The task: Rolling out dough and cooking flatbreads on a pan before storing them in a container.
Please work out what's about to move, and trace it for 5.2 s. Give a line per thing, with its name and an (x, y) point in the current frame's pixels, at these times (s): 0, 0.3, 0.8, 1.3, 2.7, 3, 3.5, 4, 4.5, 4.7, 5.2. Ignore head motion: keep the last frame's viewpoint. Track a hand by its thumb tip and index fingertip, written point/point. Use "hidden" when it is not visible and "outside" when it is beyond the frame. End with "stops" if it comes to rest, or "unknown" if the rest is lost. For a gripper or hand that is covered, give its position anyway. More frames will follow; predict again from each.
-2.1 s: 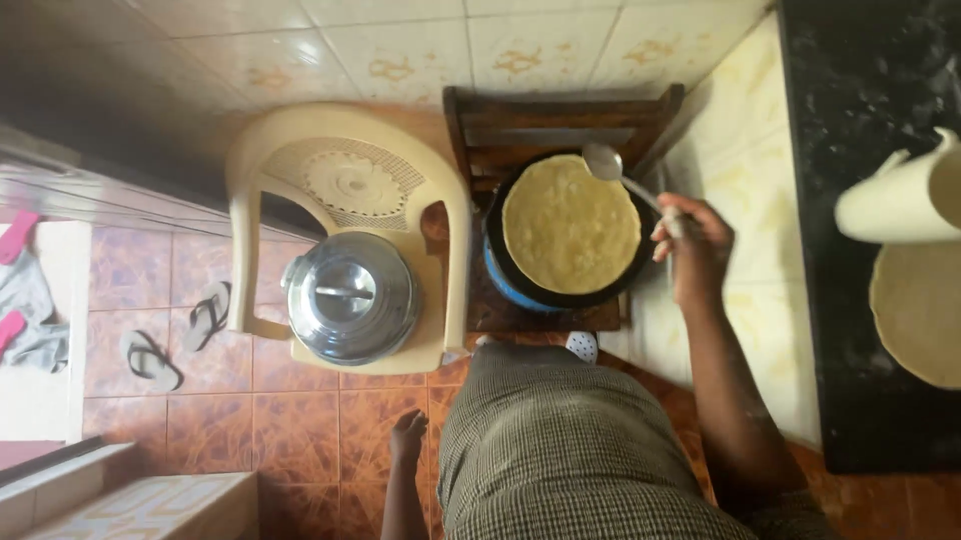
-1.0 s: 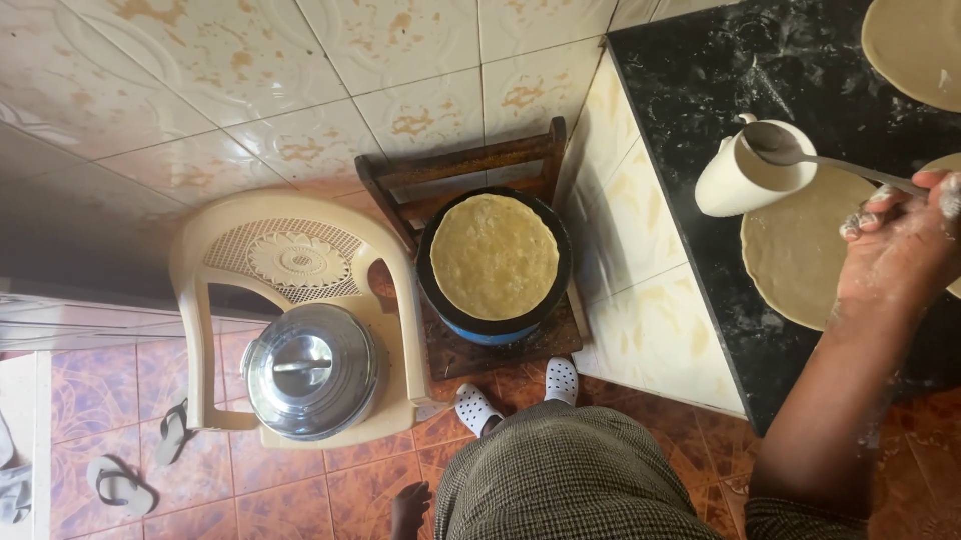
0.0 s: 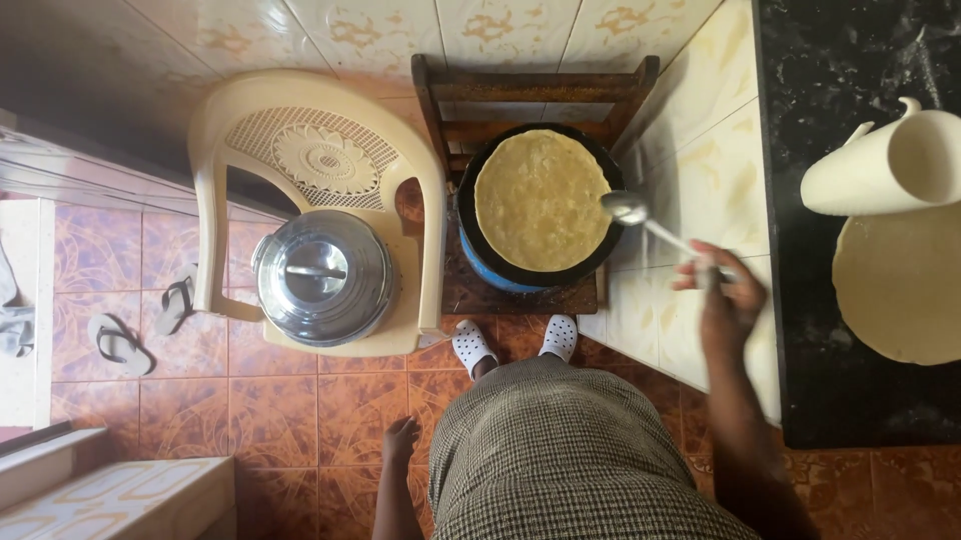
metal spoon: (661, 231) (588, 274) (556, 255) (527, 197) (615, 223) (613, 238) (635, 235) (624, 245) (597, 172) (560, 167) (551, 169)
left hand: (414, 414)/(415, 415) (418, 392)/(413, 390) (408, 426)/(405, 427) (411, 433)/(407, 442) (406, 430)/(407, 431) (408, 426)/(409, 429) (409, 417)/(411, 417) (414, 418)/(415, 418) (408, 417)/(410, 417) (408, 428)/(414, 432) (411, 437)/(413, 437)
right hand: (707, 259)/(699, 247) (624, 281)/(617, 276) (592, 255)/(585, 253) (554, 202)/(557, 200) (633, 241)/(633, 239) (648, 256)/(643, 253) (657, 261)/(656, 259) (656, 270)/(654, 267) (616, 196)/(613, 198) (591, 181)/(588, 175) (577, 178)/(579, 178)

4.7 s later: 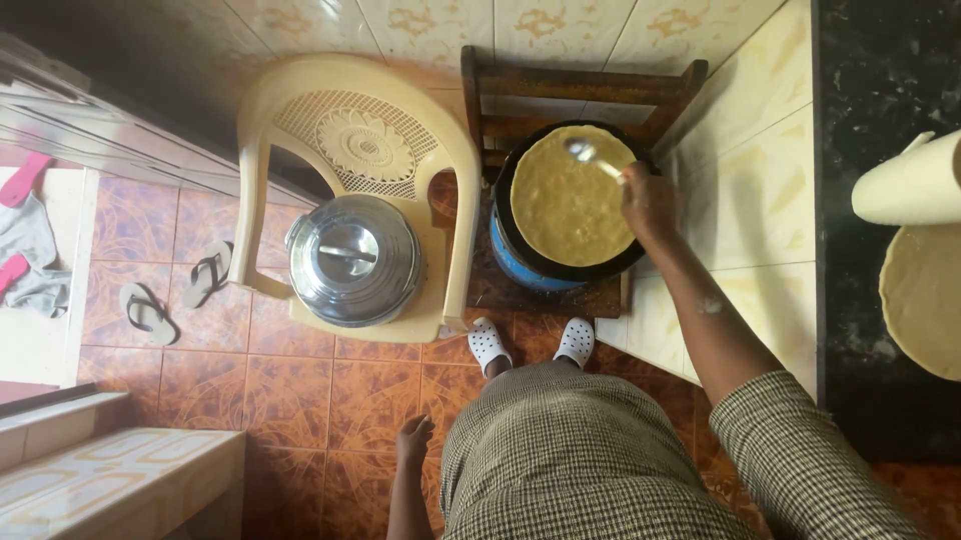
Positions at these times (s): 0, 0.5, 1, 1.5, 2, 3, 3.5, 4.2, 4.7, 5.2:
metal spoon: (601, 164) (591, 165) (598, 155) (548, 211) (637, 196) (560, 248) outside (788, 214) (622, 224) (595, 230)
left hand: (428, 413)/(433, 419) (430, 423)/(431, 424) (429, 415)/(429, 416) (431, 414)/(433, 415) (433, 413)/(434, 414) (437, 411)/(438, 412) (450, 380)/(451, 381) (451, 388)/(450, 389) (438, 388)/(438, 389) (438, 396)/(439, 398)
right hand: (632, 179)/(629, 173) (617, 176)/(619, 176) (613, 175)/(612, 177) (583, 216)/(578, 219) (646, 219)/(647, 228) (591, 264)/(590, 275) outside (823, 257)/(807, 247) (642, 250)/(639, 242) (621, 253)/(613, 245)

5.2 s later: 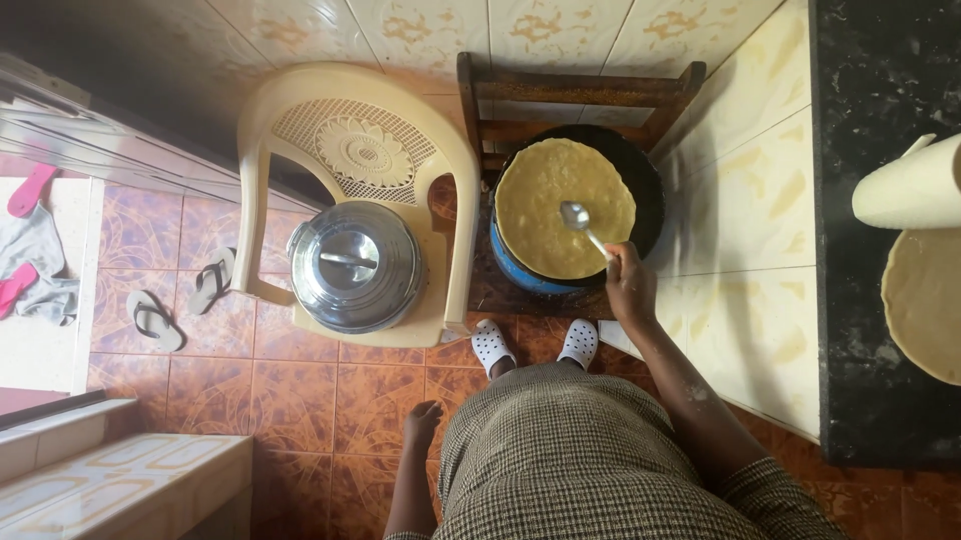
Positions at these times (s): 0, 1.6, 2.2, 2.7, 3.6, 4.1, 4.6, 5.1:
metal spoon: (590, 234) outside (596, 249) (641, 203) (598, 198) (557, 225) (646, 213) outside
left hand: (437, 400)/(439, 402) (451, 402)/(448, 403) (448, 391)/(448, 391) (440, 398)/(441, 399) (445, 399)/(445, 400) (449, 403)/(448, 405) (449, 402)/(449, 404) (461, 379)/(461, 381)
right hand: (616, 256)/(609, 248) outside (628, 270)/(617, 255) (664, 224)/(656, 209) (625, 216)/(614, 208) (585, 242)/(572, 234) (695, 243)/(680, 238) outside

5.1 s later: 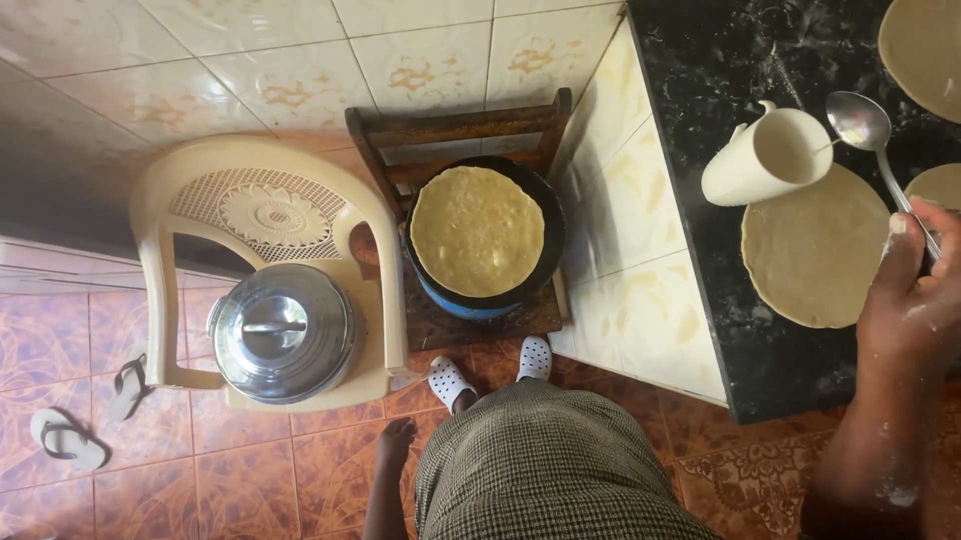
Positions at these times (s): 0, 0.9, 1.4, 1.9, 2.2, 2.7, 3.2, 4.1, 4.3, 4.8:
metal spoon: (886, 170) (511, 220) (482, 248) (565, 281) (494, 289) (490, 240) (545, 236) (558, 259) (558, 243) (503, 232)
left hand: (412, 421)/(414, 423) (407, 441)/(408, 441) (401, 456)/(403, 457) (405, 435)/(401, 435) (404, 433)/(400, 432) (406, 454)/(407, 457) (403, 446)/(404, 446) (413, 438)/(413, 439) (414, 436)/(414, 437) (413, 448)/(412, 449)
right hand: (908, 221)/(910, 209) (534, 236)/(528, 232) (501, 256)/(496, 250) (581, 278)/(577, 283) (501, 291)/(497, 292) (528, 232)/(516, 235) (576, 237)/(565, 236) (601, 262)/(581, 260) (595, 251)/(578, 245) (530, 236)/(519, 230)

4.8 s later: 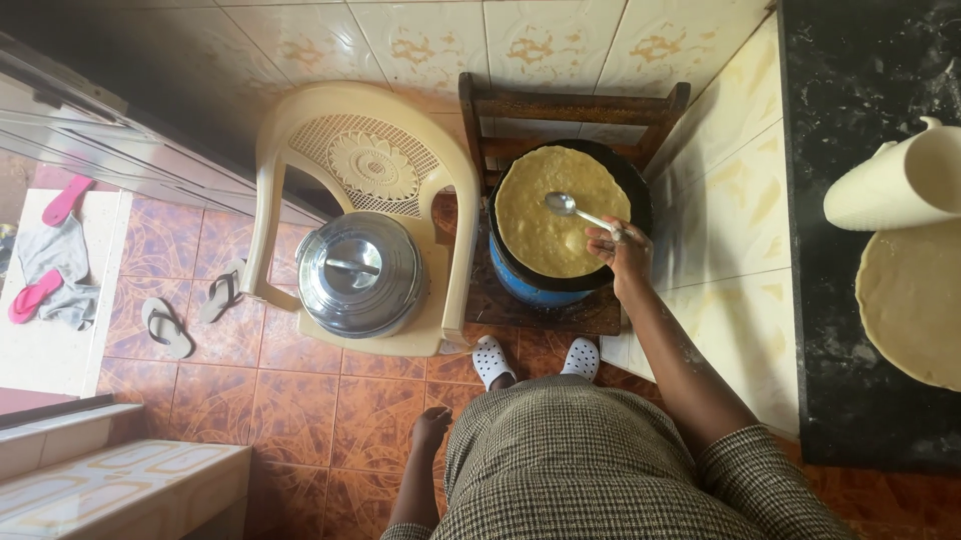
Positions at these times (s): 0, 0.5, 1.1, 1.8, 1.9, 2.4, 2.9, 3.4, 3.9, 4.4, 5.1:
metal spoon: (587, 216) (549, 229) (884, 190) outside outside (646, 200) (610, 198) (579, 196) (557, 210) (551, 233) outside
left hand: (449, 407)/(448, 409) (447, 403)/(447, 405) (449, 394)/(450, 397) (446, 392)/(448, 396) (447, 394)/(448, 398) (441, 395)/(443, 398) (428, 413)/(430, 416) (431, 409)/(433, 412) (434, 414)/(436, 418) (436, 413)/(438, 416) (455, 398)/(457, 401)
right hand: (614, 225)/(603, 217) (580, 234)/(569, 231) (922, 256)/(921, 238) outside outside (687, 229)/(675, 218) (630, 219)/(625, 206) (600, 211)/(594, 202) (583, 224)/(575, 214) (580, 243)/(569, 237) outside

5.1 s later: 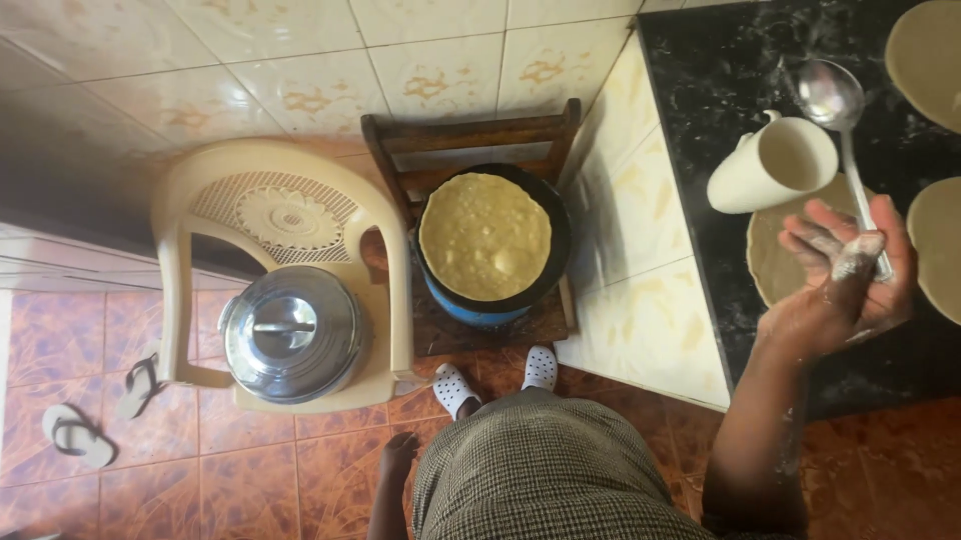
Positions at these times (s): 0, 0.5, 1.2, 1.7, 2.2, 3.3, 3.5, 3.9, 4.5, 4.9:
metal spoon: (850, 160) (895, 169) (576, 239) (566, 248) (548, 211) (507, 190) (504, 193) (493, 204) (479, 226) (470, 249)
left hand: (416, 434)/(419, 437) (419, 432)/(422, 435) (423, 429)/(425, 431) (418, 451)/(421, 453) (416, 450)/(420, 452) (424, 474)/(425, 474) (425, 476)/(424, 476) (416, 473)/(420, 474) (417, 467)/(417, 468) (419, 465)/(419, 480)
right hand: (875, 236)/(880, 201) (887, 267)/(906, 217) (621, 251)/(607, 245) (597, 248)/(584, 246) (581, 210)/(569, 207) (534, 191)/(523, 188) (533, 196)/(522, 192) (522, 206)/(511, 203) (505, 226)/(497, 222) (498, 247)/(490, 245)

